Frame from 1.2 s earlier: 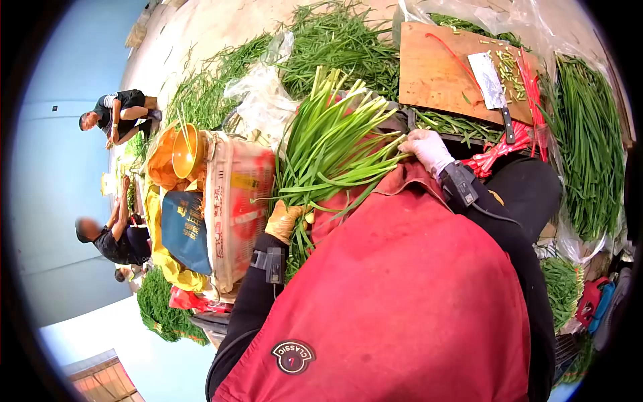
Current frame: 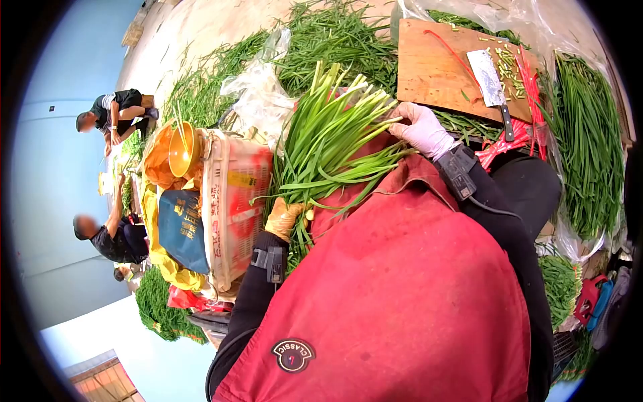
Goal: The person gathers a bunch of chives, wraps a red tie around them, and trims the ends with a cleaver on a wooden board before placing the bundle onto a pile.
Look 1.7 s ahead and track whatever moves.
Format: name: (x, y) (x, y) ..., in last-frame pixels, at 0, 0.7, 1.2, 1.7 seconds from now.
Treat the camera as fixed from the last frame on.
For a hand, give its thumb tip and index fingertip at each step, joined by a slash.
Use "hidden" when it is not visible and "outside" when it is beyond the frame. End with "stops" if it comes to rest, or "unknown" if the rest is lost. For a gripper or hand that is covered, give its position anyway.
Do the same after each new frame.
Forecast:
right hand: (391, 129)/(389, 123) (395, 143)/(398, 144) (433, 136)/(438, 138) (394, 165)/(393, 158)

